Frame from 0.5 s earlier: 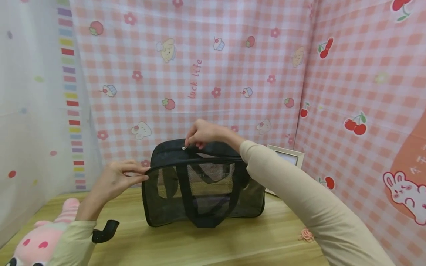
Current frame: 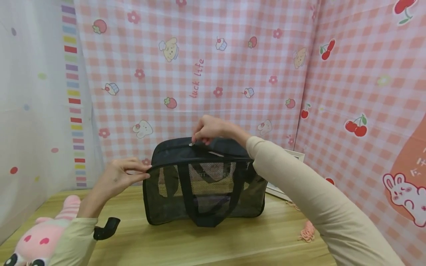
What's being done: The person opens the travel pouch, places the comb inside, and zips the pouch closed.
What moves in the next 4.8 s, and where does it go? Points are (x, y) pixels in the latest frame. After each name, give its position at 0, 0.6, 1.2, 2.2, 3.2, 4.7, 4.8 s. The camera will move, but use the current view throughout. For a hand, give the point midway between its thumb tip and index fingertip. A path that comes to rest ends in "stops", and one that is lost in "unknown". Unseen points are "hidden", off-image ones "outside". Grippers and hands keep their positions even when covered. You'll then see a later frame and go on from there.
right hand: (193, 140) (199, 138) (203, 137) (209, 135) (222, 136) (234, 138) (235, 138)

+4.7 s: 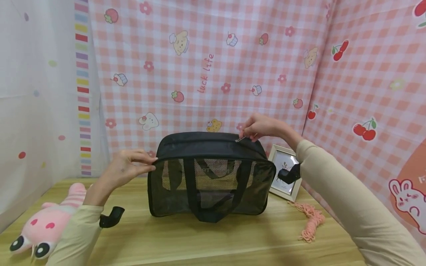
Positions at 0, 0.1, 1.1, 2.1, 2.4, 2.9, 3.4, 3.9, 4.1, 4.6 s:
right hand: (240, 136) (242, 136) (252, 140) (262, 144) (266, 147) (267, 148) (268, 148) (270, 151) (271, 153) (273, 157)

